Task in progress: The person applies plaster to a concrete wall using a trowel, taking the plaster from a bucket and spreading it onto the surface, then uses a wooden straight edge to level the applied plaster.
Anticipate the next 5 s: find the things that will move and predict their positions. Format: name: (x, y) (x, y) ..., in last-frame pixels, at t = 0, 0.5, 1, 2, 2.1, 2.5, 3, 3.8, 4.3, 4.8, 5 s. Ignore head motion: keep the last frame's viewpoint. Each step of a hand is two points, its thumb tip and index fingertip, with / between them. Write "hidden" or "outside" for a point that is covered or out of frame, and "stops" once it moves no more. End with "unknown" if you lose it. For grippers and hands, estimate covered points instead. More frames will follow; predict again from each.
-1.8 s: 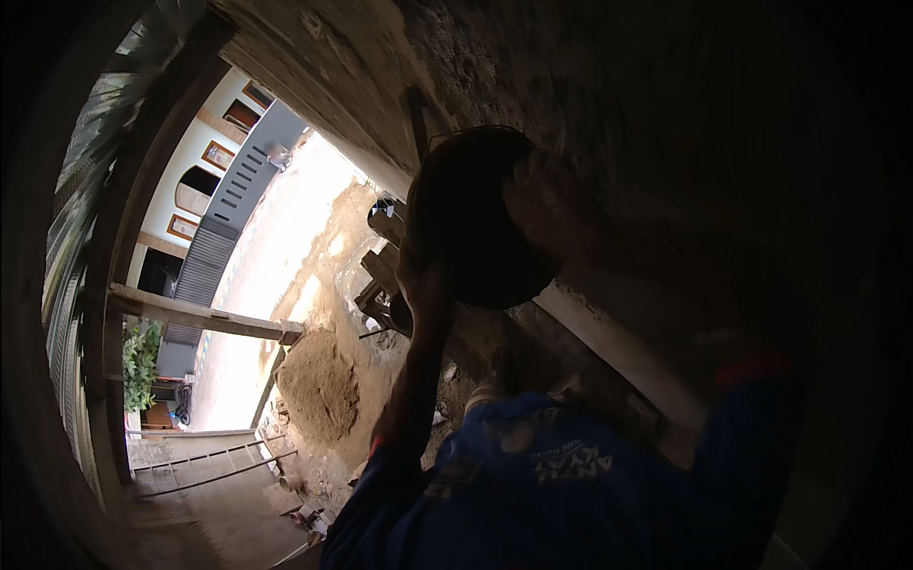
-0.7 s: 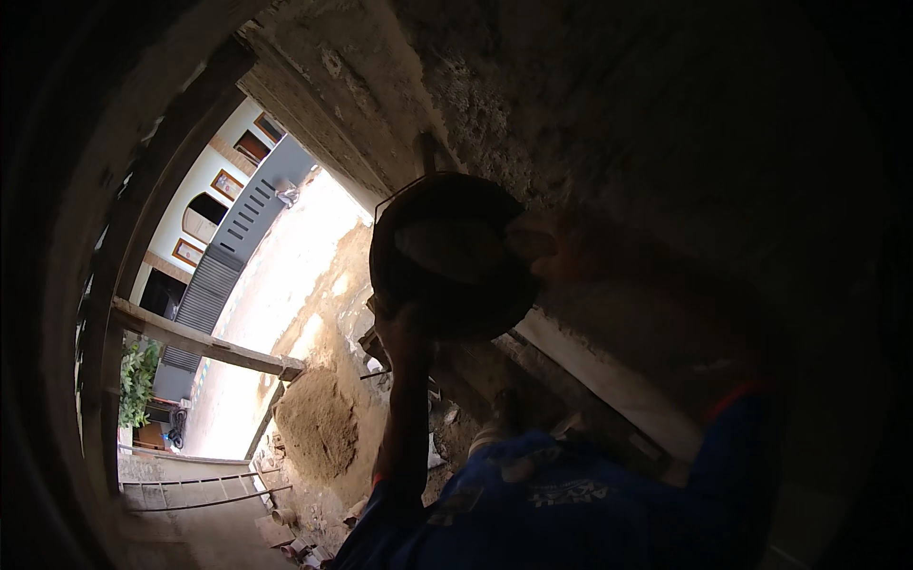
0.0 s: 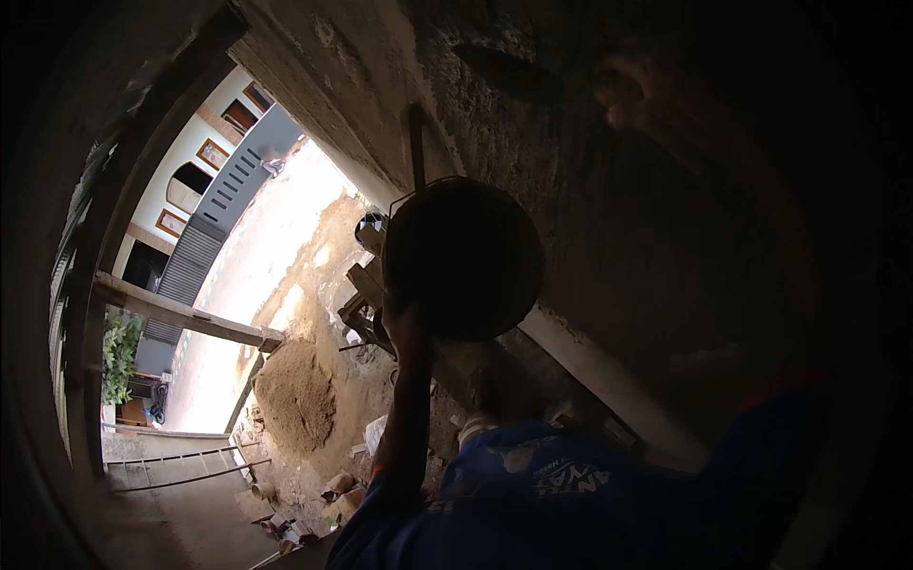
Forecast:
round plaster bucket: (462, 259) (472, 247) (442, 254) (505, 228) (478, 242) (454, 228) (469, 239) (383, 278) (421, 279) (451, 262) (485, 251)
trowel with wooden handle: (525, 78) hidden hidden hidden hidden hidden hidden (328, 218) (427, 13) hidden hidden
left hand: (422, 303)/(406, 275) (452, 300)/(431, 285) (416, 283)/(393, 260) (447, 264)/(431, 243) (435, 273)/(418, 252) (421, 266)/(400, 243) (425, 272)/(405, 236) (348, 319)/(331, 302) (385, 315)/(369, 295) (421, 316)/(399, 301) (442, 306)/(420, 289)
right hand: (603, 145)/(590, 110) (490, 292)/(486, 289) (523, 258)/(514, 240) (533, 275)/(528, 273) (540, 284)/(536, 285) (505, 233)/(500, 219) (516, 244)/(508, 237) (424, 199)/(408, 166) (486, 38)/(492, 28) (484, 308)/(483, 306) (480, 310)/(470, 295)

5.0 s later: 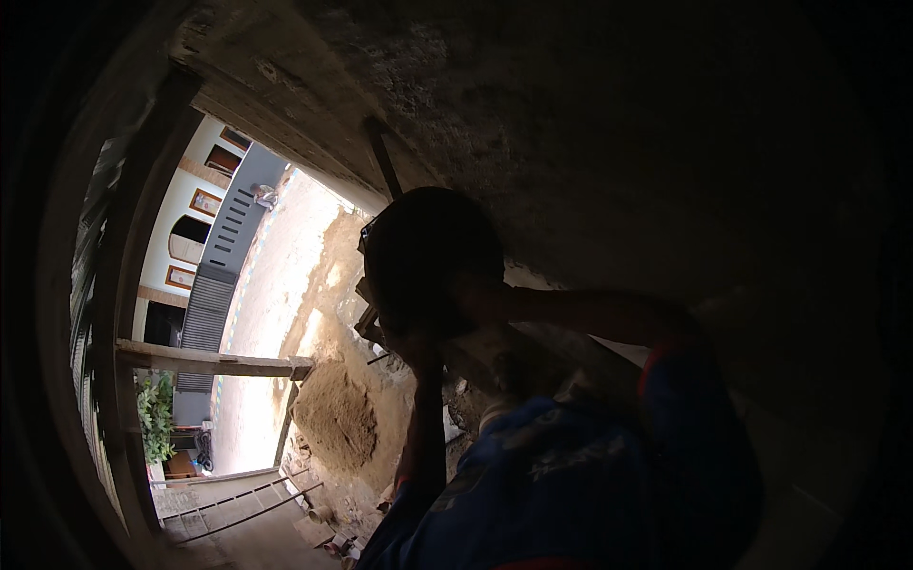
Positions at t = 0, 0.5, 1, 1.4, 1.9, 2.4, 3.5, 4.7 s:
round plaster bucket: (434, 262) (415, 288) (420, 285) (405, 304) (410, 357) (469, 365) (458, 359) (447, 350)
trowel with wooden handle: hidden hidden hidden hidden (429, 222) hidden (403, 341) (403, 341)
long wooden straight edge: (385, 162) (385, 162) (385, 162) (385, 162) (385, 162) (385, 162) (385, 162) (434, 244)
left hand: (407, 323)/(384, 313) (398, 322)/(374, 307) (393, 309)/(373, 289) (378, 343)/(359, 332) (388, 383)/(375, 377) (464, 392)/(457, 386) (458, 372)/(453, 375) (439, 303)/(456, 297)
right hand: (450, 317)/(437, 306) (443, 268)/(448, 260) (471, 282)/(463, 277) (469, 309)/(460, 302) (474, 247)/(470, 234) (519, 341)/(520, 328) (407, 328)/(412, 336) (424, 256)/(425, 230)

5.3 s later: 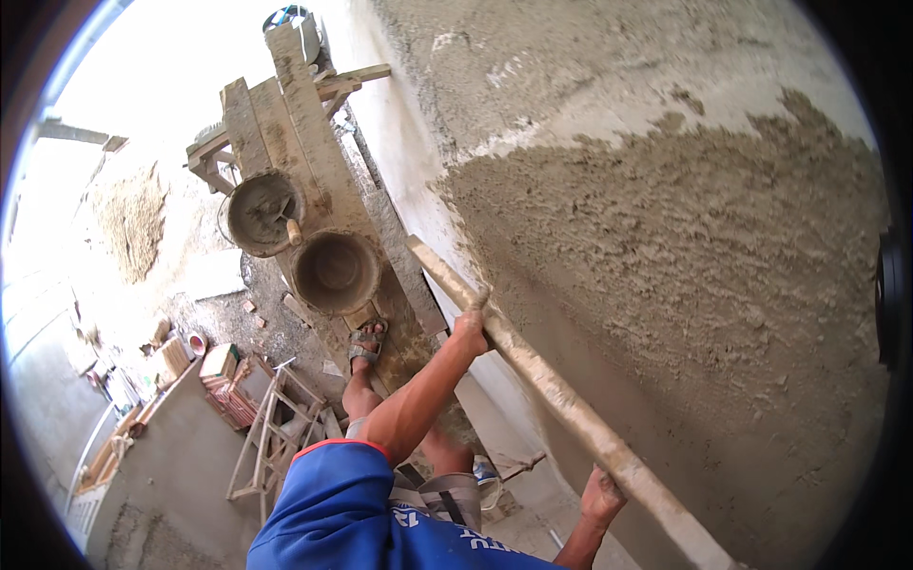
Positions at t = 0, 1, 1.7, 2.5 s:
long wooden straight edge: (556, 392) (466, 324) (471, 320) (480, 323)
left hand: (483, 290)/(495, 305) (460, 298)/(449, 297) (458, 289)/(452, 289) (476, 303)/(471, 299)
right hand: (602, 480)/(632, 448) (512, 420)/(505, 412) (514, 378)/(507, 377) (520, 379)/(516, 377)

